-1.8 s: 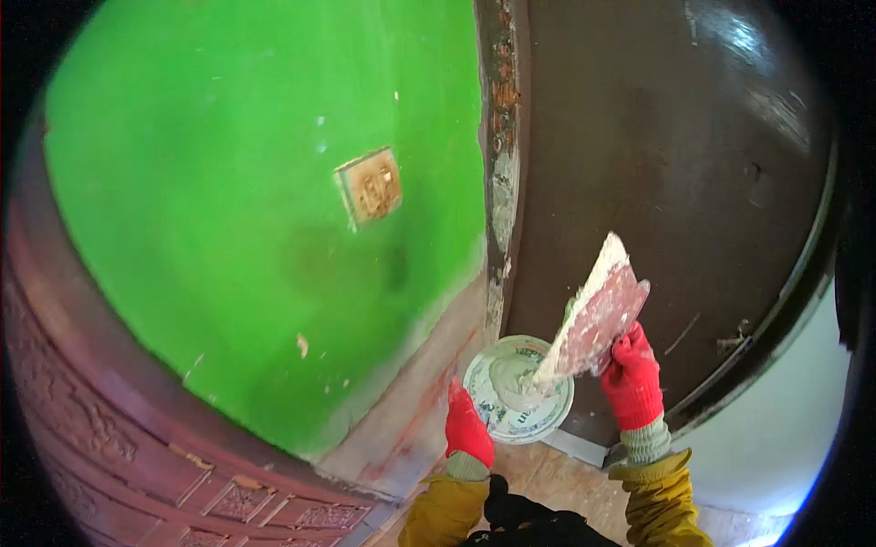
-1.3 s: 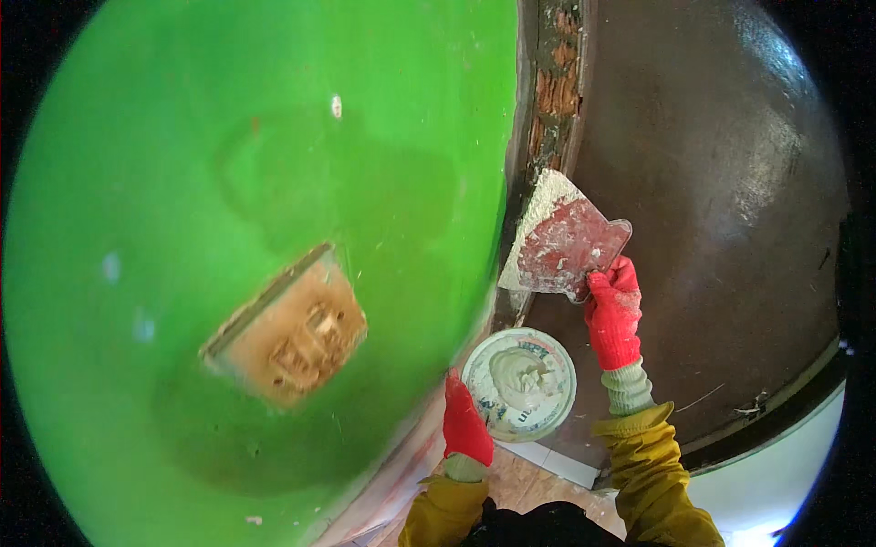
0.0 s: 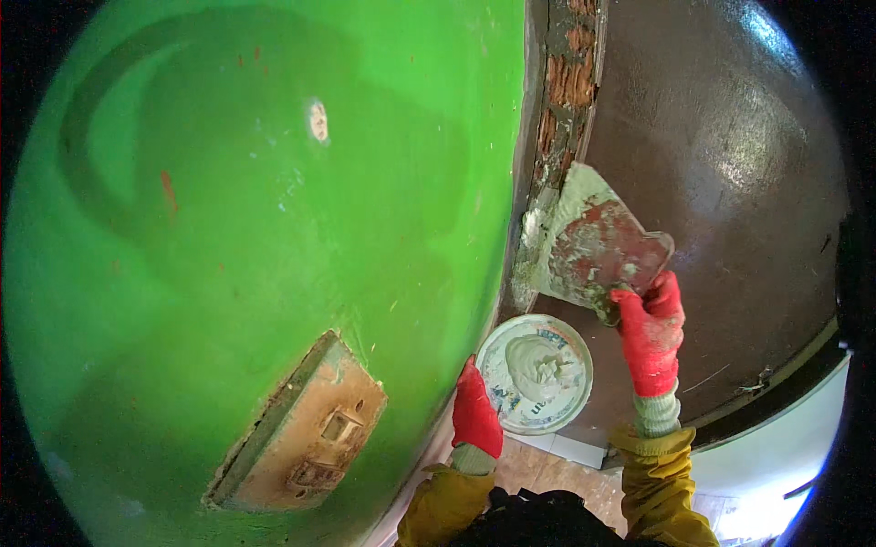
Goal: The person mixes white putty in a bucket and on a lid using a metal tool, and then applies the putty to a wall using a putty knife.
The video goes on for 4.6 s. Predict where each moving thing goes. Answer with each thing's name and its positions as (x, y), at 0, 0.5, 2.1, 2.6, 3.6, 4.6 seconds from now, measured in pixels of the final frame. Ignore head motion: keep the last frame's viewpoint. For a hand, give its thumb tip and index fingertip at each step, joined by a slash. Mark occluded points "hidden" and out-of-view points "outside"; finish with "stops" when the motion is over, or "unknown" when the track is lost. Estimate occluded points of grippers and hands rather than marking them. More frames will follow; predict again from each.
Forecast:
wide reddish putty knife: (600, 246) (624, 264) (566, 277) (575, 277) (593, 268) (608, 269)
round white lid with putty: (534, 373) (534, 373) (519, 404) (524, 399) stops
left hand: (467, 368)/(481, 353) (472, 364)/(482, 351) (462, 393)/(469, 378) (465, 397)/(477, 370) (470, 385)/(480, 370) (467, 383)/(483, 370)
right hand: (619, 289)/(637, 283) (664, 298)/(671, 287) (582, 315)/(598, 308) (604, 297)/(616, 289) (625, 284)/(638, 271) (640, 290)/(653, 277)

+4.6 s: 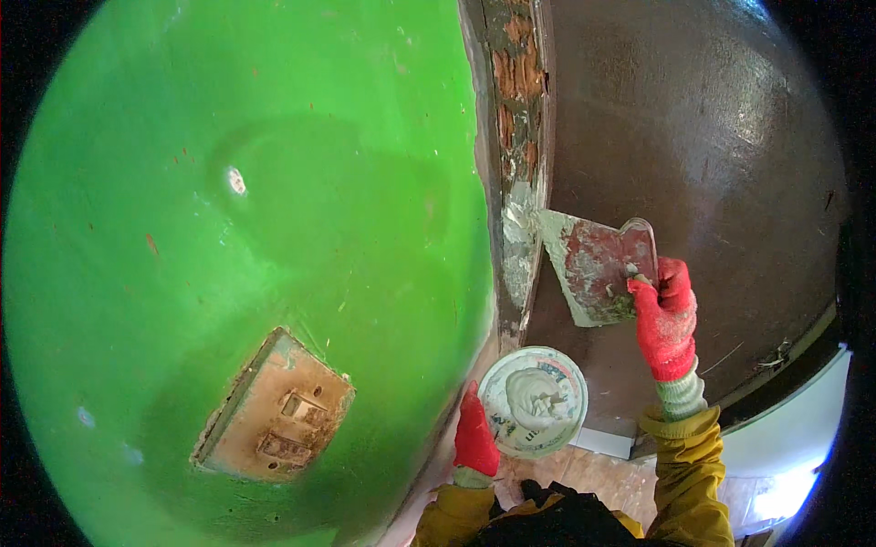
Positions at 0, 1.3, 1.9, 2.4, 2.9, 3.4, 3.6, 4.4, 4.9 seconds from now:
wide reddish putty knife: (598, 265) (592, 278) (567, 272) (577, 270) (596, 288) (540, 267) (533, 256) (590, 217) (555, 280)
right hand: (632, 282)/(644, 268) (624, 301)/(638, 289) (601, 280)/(612, 269) (608, 280)/(618, 271) (631, 308)/(643, 295) (578, 300)/(569, 269) (581, 288)/(566, 262) (628, 250)/(636, 221) (590, 316)/(593, 305)

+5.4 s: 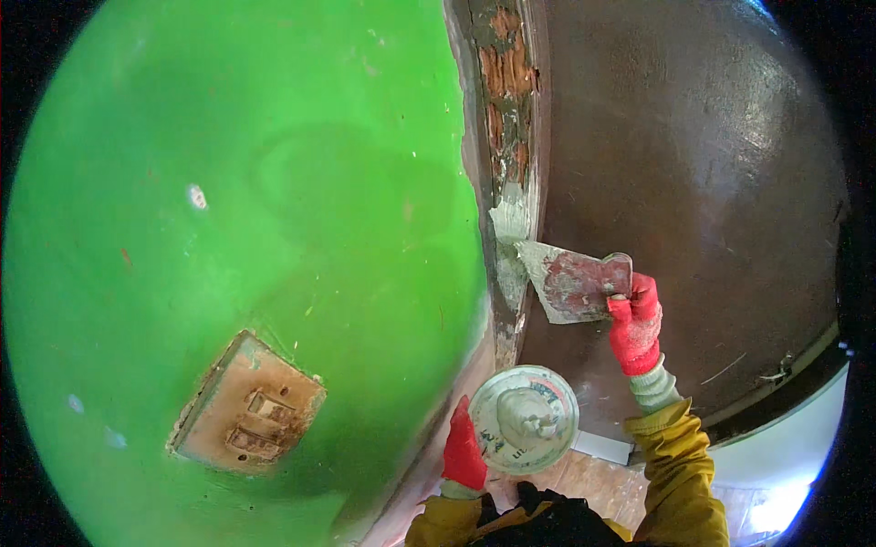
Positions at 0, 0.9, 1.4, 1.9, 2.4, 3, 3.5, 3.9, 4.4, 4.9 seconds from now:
wide reddish putty knife: (575, 282) (580, 234) (568, 217) (600, 248) (581, 266) (581, 265) (559, 288) (563, 266) (562, 263) (556, 246)
left hand: (466, 414)/(470, 397) (467, 415)/(473, 397) (469, 414)/(476, 397) (470, 405)/(492, 390) (461, 404)/(488, 391) (466, 409)/(485, 395) (470, 405)/(494, 392) (469, 406)/(496, 394) (469, 403)/(496, 392) (477, 408)/(489, 396)
right hand: (610, 295)/(618, 281) (650, 202)/(619, 199) (602, 194)/(591, 179) (648, 240)/(649, 225) (624, 284)/(621, 268) (631, 273)/(628, 255) (603, 320)/(601, 301) (604, 285)/(599, 264) (611, 288)/(608, 269) (594, 240)/(600, 231)

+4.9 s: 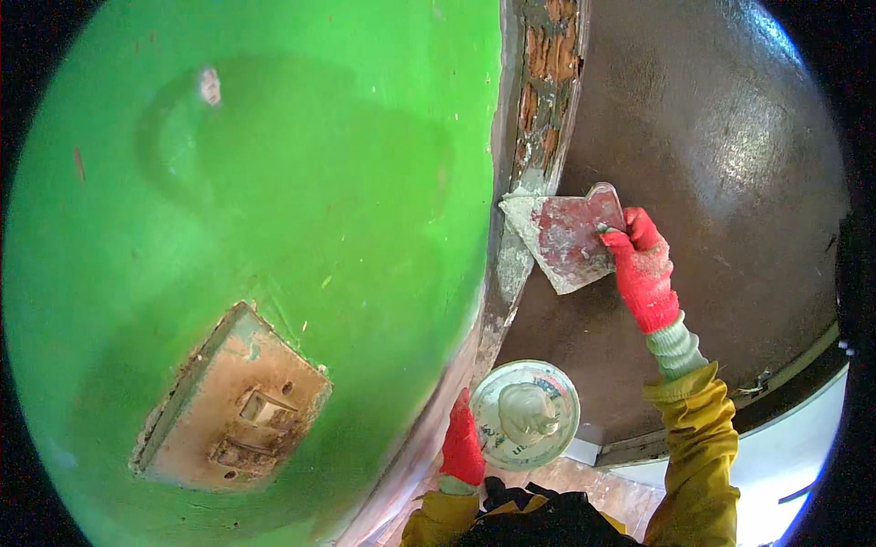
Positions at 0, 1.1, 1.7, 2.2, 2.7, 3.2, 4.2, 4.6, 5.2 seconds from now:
wide reddish putty knife: (567, 237) (569, 275) (556, 247) (596, 224) (581, 232) (617, 246) (606, 255) (602, 274) (595, 366)
round white lid with putty: (524, 414) (523, 415) (526, 415) (523, 416) (526, 416) (526, 415) (523, 414) (525, 418) (512, 402)
left hand: (466, 401)/(476, 388) (458, 400)/(485, 389) (462, 400)/(485, 389) (465, 395)/(498, 391) (466, 402)/(472, 388) (466, 400)/(474, 384) (462, 399)/(481, 385) (461, 402)/(475, 389) (451, 400)/(455, 386)
right hand: (606, 234)/(613, 225) (606, 306)/(608, 289) (597, 285)/(596, 274) (641, 245)/(650, 227) (621, 234)/(625, 227) (661, 258)/(669, 250) (639, 275)/(648, 262) (639, 288)/(648, 278) (640, 354)/(637, 348)

